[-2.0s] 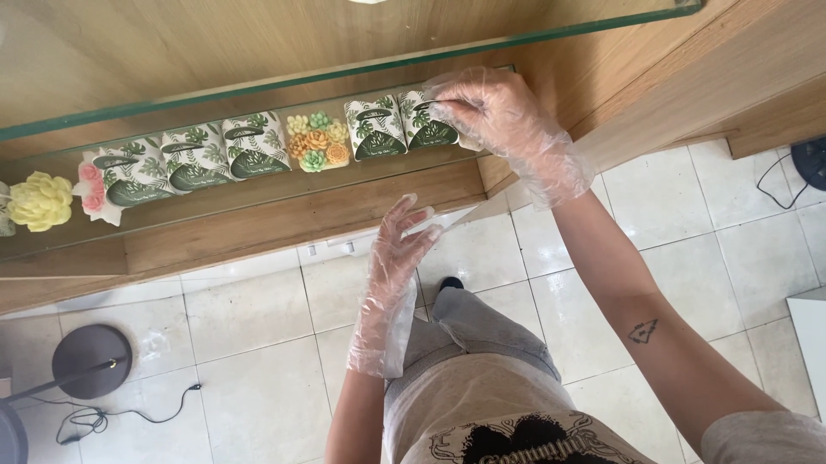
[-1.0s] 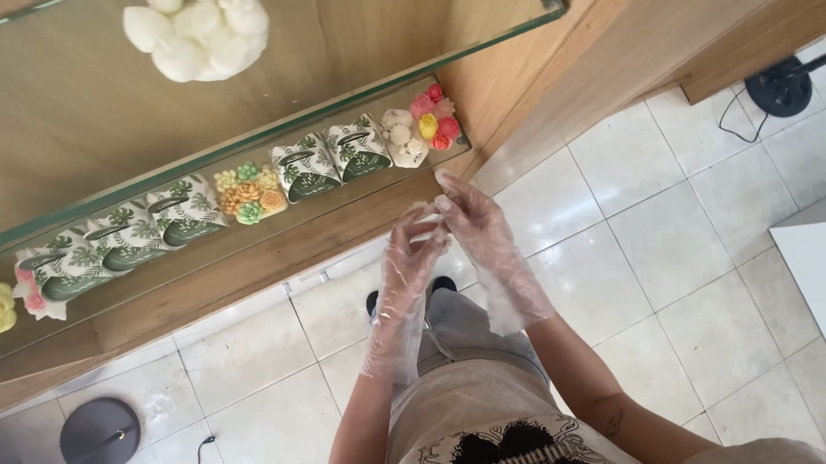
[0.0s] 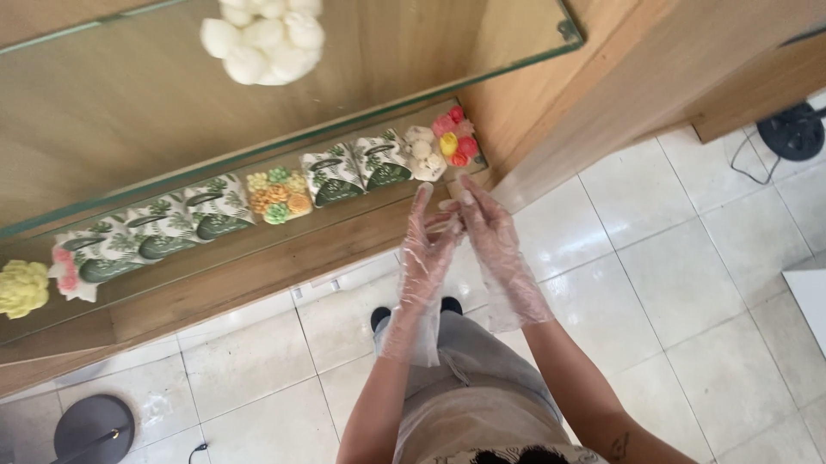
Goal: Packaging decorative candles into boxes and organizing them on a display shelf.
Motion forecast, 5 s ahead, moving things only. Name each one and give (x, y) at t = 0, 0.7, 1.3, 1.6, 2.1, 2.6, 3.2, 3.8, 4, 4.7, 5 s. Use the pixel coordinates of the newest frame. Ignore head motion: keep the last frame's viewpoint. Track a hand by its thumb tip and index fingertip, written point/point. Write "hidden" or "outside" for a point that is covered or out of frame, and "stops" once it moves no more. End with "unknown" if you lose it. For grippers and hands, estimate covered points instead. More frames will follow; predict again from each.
left hand: (456, 224)/(420, 188) (475, 343)/(459, 313) (714, 448)/(694, 416) (790, 383)/(776, 367) outside outside outside outside outside outside outside
right hand: (461, 201)/(456, 179) (507, 327)/(490, 304) (762, 426)/(736, 409) outside/(821, 426) outside outside outside outside outside outside outside

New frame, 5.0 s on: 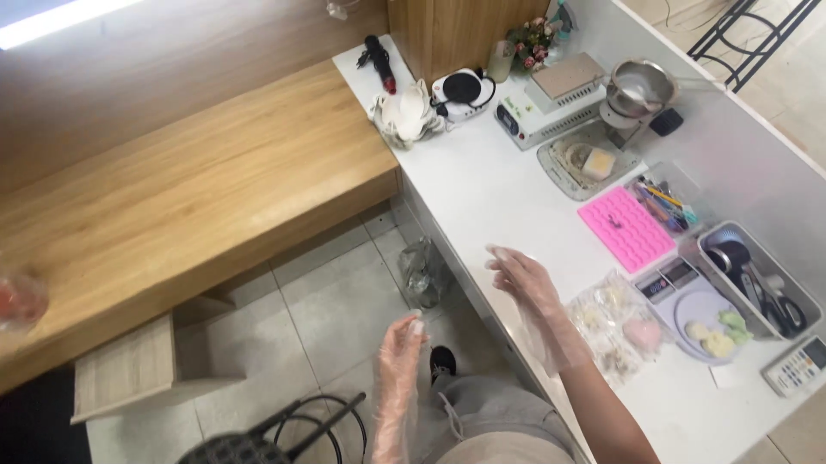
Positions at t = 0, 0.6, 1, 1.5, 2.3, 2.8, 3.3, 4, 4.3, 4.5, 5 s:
leaf-print folding gift box: hidden (406, 100) (404, 94) (488, 145) (509, 204) (511, 202) (499, 209) (489, 201) (483, 205) (483, 209) (492, 201)
pink flower candle in clear wrapper: (553, 345) (553, 345) (553, 345) (553, 345) (553, 345) (563, 336) (575, 312) (509, 180) (500, 182) (499, 180) (515, 158)
left hand: (420, 330)/(418, 319) (367, 191)/(372, 192) (361, 138)/(367, 144) (454, 136)/(452, 134) (487, 213)/(497, 197) (491, 210)/(499, 188) (485, 212)/(497, 188) (475, 215)/(481, 180) (475, 218)/(476, 184) (470, 221)/(475, 185) (479, 194)/(482, 160)
right hand: (503, 254)/(490, 251) (390, 121)/(400, 113) (409, 119)/(413, 119) (482, 189)/(485, 190) (615, 340)/(621, 347) (576, 347)/(583, 364) (570, 310)/(582, 325) (497, 194)/(507, 204) (490, 198)/(504, 209) (506, 200)/(504, 219) (497, 221)/(519, 235)

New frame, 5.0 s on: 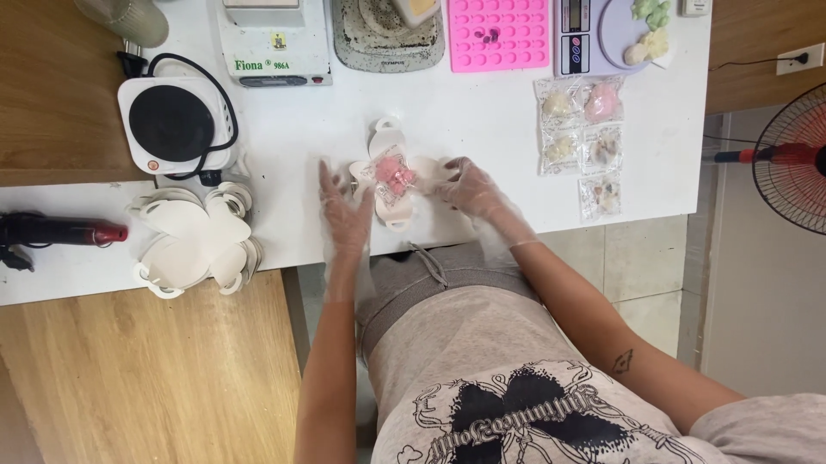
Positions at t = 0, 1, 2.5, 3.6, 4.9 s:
leaf-print folding gift box: (392, 178) (395, 173) (399, 167) (411, 159) (411, 160)
left hand: (373, 188)/(322, 156) (362, 162)/(330, 141) (365, 162)/(359, 155) (395, 167)/(379, 140) (387, 163)/(367, 139)
right hand: (430, 194)/(446, 167) (441, 200)/(449, 201) (415, 163)/(428, 140) (447, 180)/(448, 163) (445, 141)/(445, 125)

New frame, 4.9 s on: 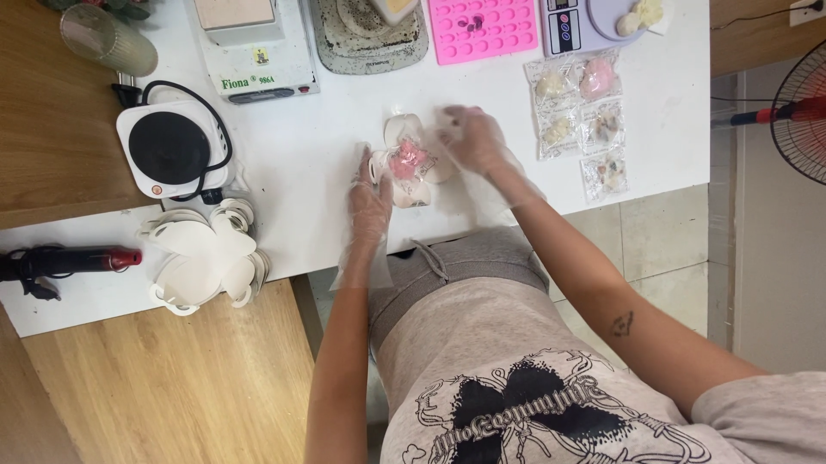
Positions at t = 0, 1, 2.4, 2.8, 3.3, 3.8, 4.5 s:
left hand: (383, 169)/(361, 147) (414, 181)/(395, 148) (403, 149)/(380, 127) (400, 164)/(400, 132) (414, 176)/(411, 144) (419, 176)/(412, 153) (421, 166)/(416, 146)
right hand: (438, 141)/(437, 125) (415, 182)/(421, 151) (425, 172)/(419, 156) (428, 167)/(421, 153) (431, 168)/(424, 157) (429, 174)/(424, 157) (433, 168)/(430, 158)

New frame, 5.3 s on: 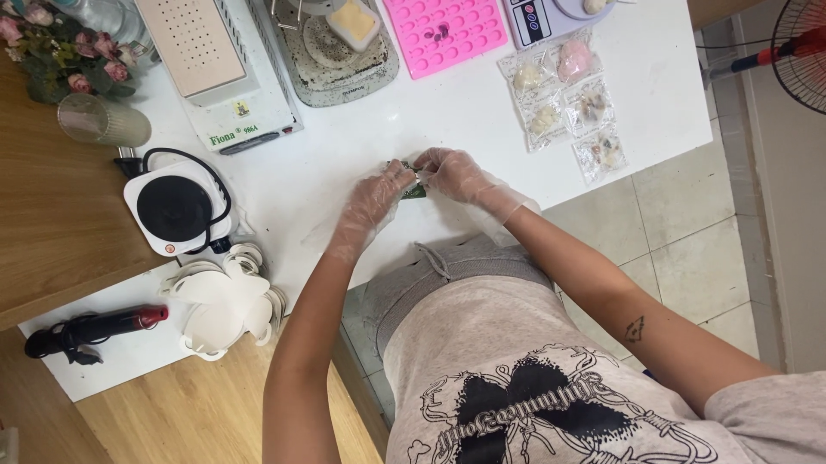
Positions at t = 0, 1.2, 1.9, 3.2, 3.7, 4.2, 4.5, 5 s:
leaf-print folding gift box: (412, 180) (410, 183) (381, 192) (387, 178) (388, 180) (391, 179) (365, 190) (317, 185)
left hand: (386, 187)/(411, 174) (421, 176)/(405, 174) (384, 220)/(347, 215) (389, 190)/(371, 180) (392, 184)/(378, 177) (398, 183)/(390, 169) (377, 177)/(362, 176) (315, 175)/(303, 177)
right hand: (422, 177)/(418, 166) (417, 185)/(420, 163) (391, 189)/(369, 174) (405, 176)/(402, 172) (397, 176)/(399, 178) (408, 171)/(409, 174) (410, 164)/(410, 164) (408, 173)/(411, 168)

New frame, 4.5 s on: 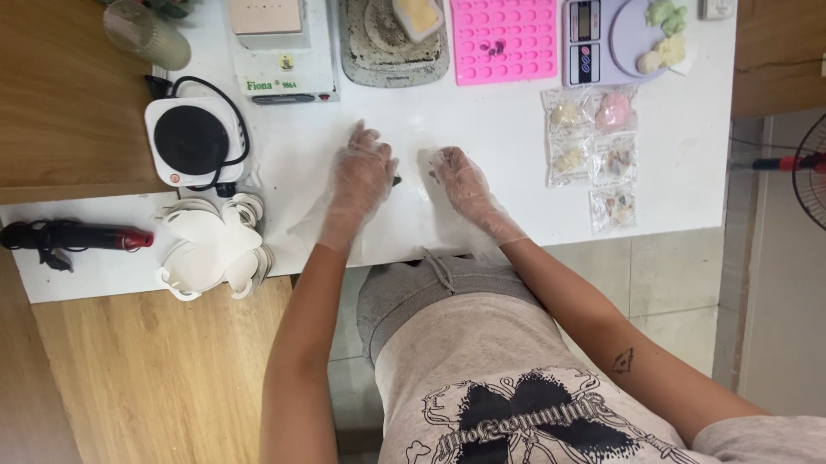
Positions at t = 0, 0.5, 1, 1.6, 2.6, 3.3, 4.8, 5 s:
leaf-print folding gift box: (382, 171) (337, 153) (317, 135) (311, 143) stops
leaf-print folding gift box: (212, 247) (212, 247) (212, 247) (208, 255) (427, 193) (438, 152) (394, 196) (400, 189)
cream flower candle in clear wrapper: (568, 160) (568, 160) (568, 160) (568, 160) (568, 160) (568, 162) (389, 166) (393, 172)
left hand: (397, 161)/(384, 156) (338, 142)/(326, 141) (320, 121)/(304, 121) (243, 303)/(238, 298) (384, 189)/(383, 176) (433, 175)/(414, 171) (358, 184)/(352, 181) (361, 181)/(357, 179)
right hand: (434, 157)/(433, 159) (430, 165)/(433, 162) (407, 171)/(411, 166) (245, 235)/(269, 221) (486, 166)/(488, 168) (565, 154)/(604, 142) (399, 188)/(402, 132) (402, 196)/(401, 168)

